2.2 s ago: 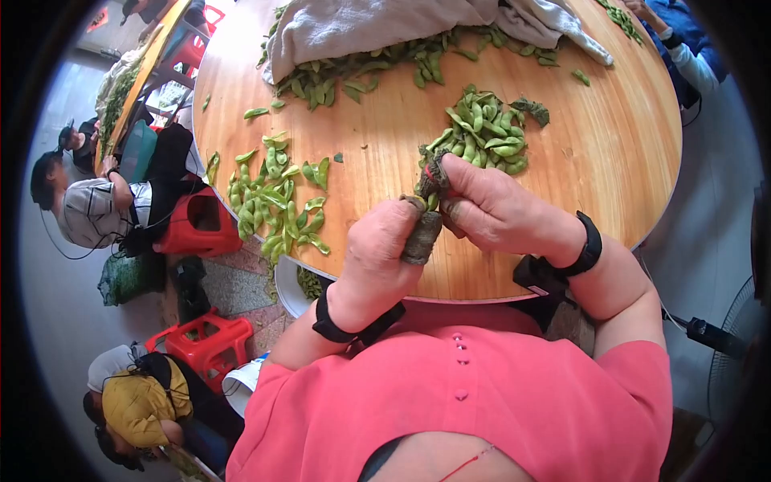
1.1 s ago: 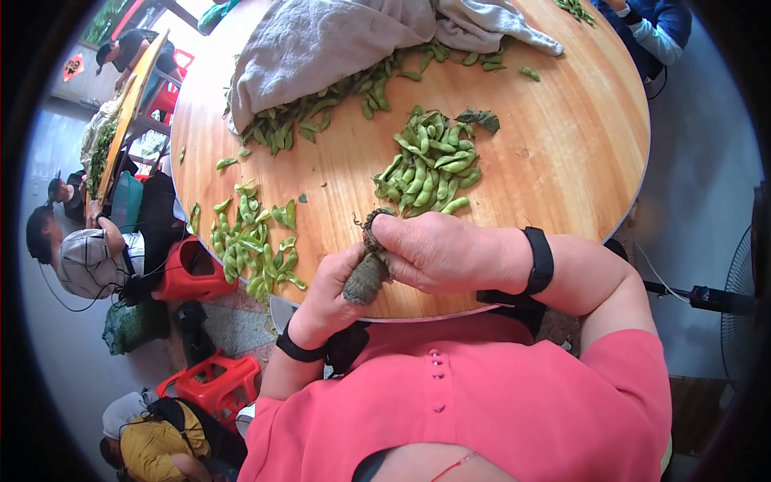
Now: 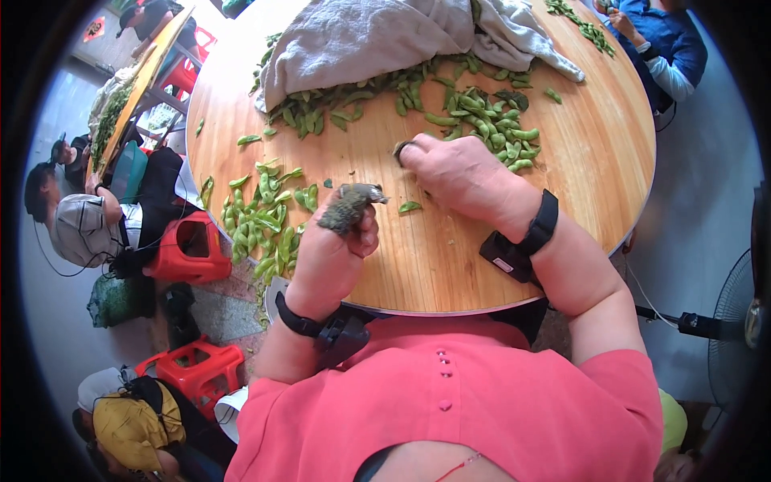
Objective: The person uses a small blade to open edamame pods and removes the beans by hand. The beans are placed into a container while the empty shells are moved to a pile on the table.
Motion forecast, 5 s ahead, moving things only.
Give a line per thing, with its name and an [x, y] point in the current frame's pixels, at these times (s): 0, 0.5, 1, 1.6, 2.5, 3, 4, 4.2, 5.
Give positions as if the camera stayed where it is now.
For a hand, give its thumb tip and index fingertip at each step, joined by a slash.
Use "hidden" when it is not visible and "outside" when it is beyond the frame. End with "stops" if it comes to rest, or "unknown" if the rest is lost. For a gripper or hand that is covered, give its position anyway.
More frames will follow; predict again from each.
small red-handled blade: hidden hidden [465, 205] [469, 222] [477, 249] [483, 243] [503, 209] [499, 210] [494, 208]
green edamame pod: hidden [426, 179] [419, 179] [423, 192] [418, 199] [421, 197] [439, 168] [437, 171] [433, 174]
left hand: [345, 194]/[368, 192] [406, 188]/[417, 199] [417, 208]/[420, 198] [402, 208]/[408, 197] [412, 225]/[402, 216] [414, 220]/[399, 209] [436, 192]/[419, 183] [429, 198]/[417, 183] [425, 174]/[432, 186]
right hand: [426, 169]/[418, 159] [444, 172]/[442, 157] [441, 187]/[436, 187] [443, 195]/[429, 189] [436, 197]/[428, 207] [437, 193]/[432, 206] [452, 164]/[457, 180] [448, 167]/[450, 182] [448, 163]/[443, 176]

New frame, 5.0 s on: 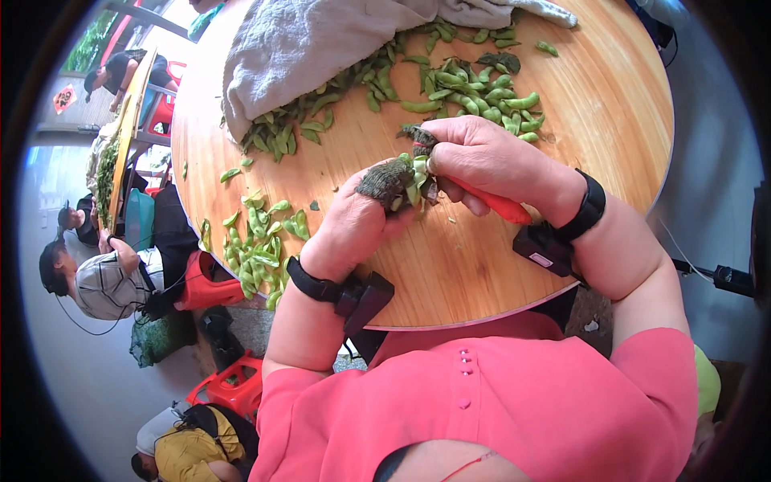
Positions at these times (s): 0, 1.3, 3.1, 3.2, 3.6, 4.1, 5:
small red-handled blade: [496, 204] hidden [483, 214] [483, 194] hidden hidden [491, 192]
green edamame pod: [417, 178] [415, 178] [384, 165] [376, 136] [349, 266] [349, 266] hidden
left hand: [409, 177]/[421, 187] [416, 183]/[426, 173] [394, 201]/[401, 176] [305, 175]/[327, 167] [299, 153]/[324, 147] [356, 164]/[373, 158] [419, 191]/[429, 181]
right hand: [432, 160]/[429, 177] [429, 165]/[439, 152] [426, 165]/[411, 147] [420, 138]/[408, 110] [450, 194]/[453, 172] [421, 134]/[414, 115] [441, 147]/[431, 163]

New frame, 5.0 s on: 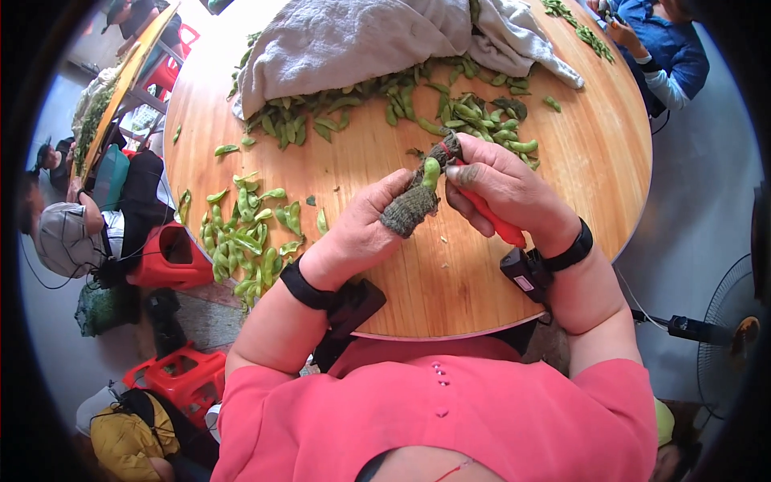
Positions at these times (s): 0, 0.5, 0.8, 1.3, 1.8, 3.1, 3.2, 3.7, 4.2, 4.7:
small red-handled blade: [492, 218] [505, 243] [501, 243] [505, 243] [509, 243] [502, 242] [501, 243] [507, 235] hidden hidden
green edamame pod: [430, 174] [432, 179] [436, 191] [429, 181] [432, 202] [417, 181] [412, 180] [417, 171] [421, 202] [377, 225]
left hand: [426, 206]/[434, 199] [420, 206]/[423, 199] [418, 216]/[436, 201] [429, 211]/[419, 195] [425, 237]/[438, 231] [415, 199]/[422, 194] [411, 195]/[418, 191] [410, 183]/[421, 197] [425, 229]/[434, 218] [316, 145]/[341, 163]
right hand: [456, 171]/[444, 182] [456, 182]/[446, 183] [458, 189]/[446, 192] [448, 189]/[459, 178] [449, 198]/[448, 213] [447, 194]/[441, 190] [446, 195]/[439, 191] [450, 176]/[455, 180] [440, 209]/[450, 201] [431, 199]/[441, 189]

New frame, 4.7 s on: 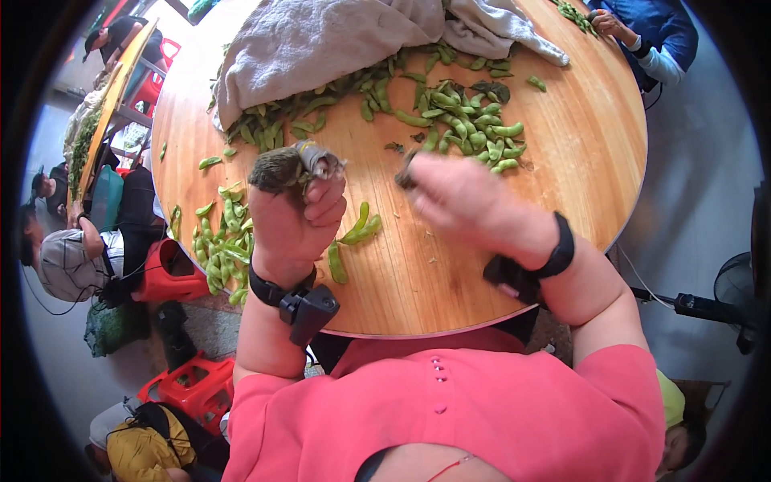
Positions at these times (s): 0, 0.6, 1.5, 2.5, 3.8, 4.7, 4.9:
small red-handled blade: hidden [484, 219] [433, 174] hidden [465, 209] [487, 236] [487, 219]
green edamame pod: hidden hidden hidden hidden [405, 159] [415, 184] [417, 169]
left hand: [289, 152]/[314, 168] [377, 169]/[394, 182] [402, 196]/[395, 199] [404, 214]/[409, 216] [411, 192]/[421, 179] [406, 230]/[418, 207] [398, 210]/[408, 196]
right hand: [413, 193]/[423, 183] [426, 163]/[427, 149] [428, 183]/[425, 168] [411, 201]/[416, 189] [418, 143]/[417, 136] [429, 182]/[411, 180] [433, 162]/[424, 172]

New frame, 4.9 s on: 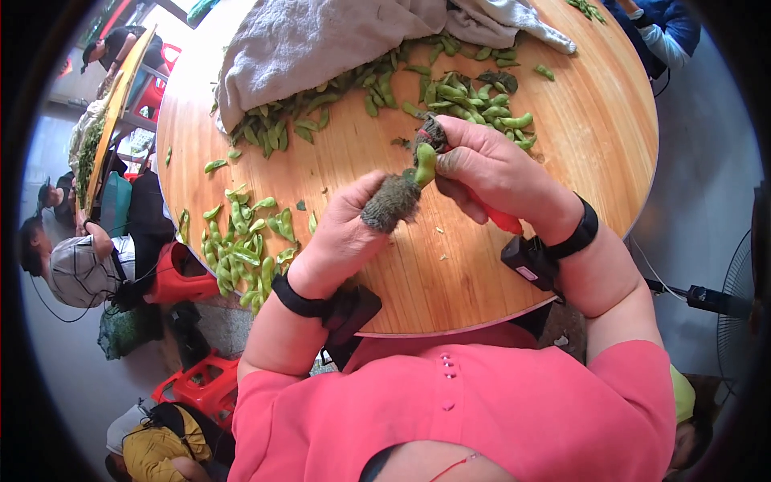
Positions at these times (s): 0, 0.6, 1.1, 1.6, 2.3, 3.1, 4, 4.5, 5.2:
small red-handled blade: [498, 216] [500, 237] [446, 184] [461, 171] [480, 156] [497, 215] [493, 220] [490, 223] hidden
green edamame pod: [424, 165] [424, 198] [404, 184] [399, 166] [384, 209] hidden hidden hidden hidden
green edamame pod: hidden hidden hidden hidden [417, 107] [414, 173] [417, 183] [420, 181] [415, 169]
left hand: [406, 207]/[416, 193] [415, 212]/[422, 209] [419, 207]/[425, 211] [363, 174]/[378, 178] [367, 157]/[391, 149] [426, 199]/[420, 201] [421, 208]/[397, 206] [411, 207]/[425, 186] [410, 188]/[388, 191]
right hand: [440, 158]/[430, 168] [430, 193]/[433, 188] [433, 194]/[436, 170] [418, 185]/[421, 160] [421, 103]/[422, 88] [441, 166]/[424, 172] [438, 189]/[440, 177] [437, 173]/[423, 179] [429, 167]/[425, 163]

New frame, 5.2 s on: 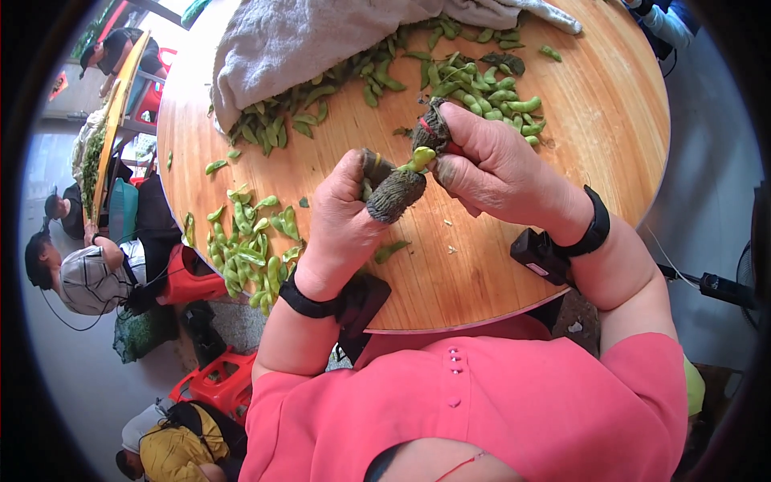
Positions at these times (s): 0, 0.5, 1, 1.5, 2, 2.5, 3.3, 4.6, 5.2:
small red-handled blade: hidden hidden hidden hidden [496, 223] hidden hidden [513, 222] hidden
green edamame pod: [418, 160] [412, 173] [412, 187] [418, 198] [412, 188] [399, 165] [402, 174] [418, 189] [400, 181]
left hand: [413, 180]/[391, 185] [414, 210]/[420, 196] [418, 209]/[409, 207] [423, 223]/[407, 211] [402, 195]/[411, 188] [385, 176]/[397, 179] [407, 213]/[412, 186] [407, 241]/[413, 193] [428, 206]/[433, 218]
right hand: [431, 158]/[428, 154] [426, 184]/[436, 171] [428, 195]/[442, 176] [435, 193]/[445, 182] [419, 172]/[429, 188] [426, 183]/[445, 169] [427, 195]/[439, 185] [443, 188]/[434, 204] [435, 195]/[450, 178]

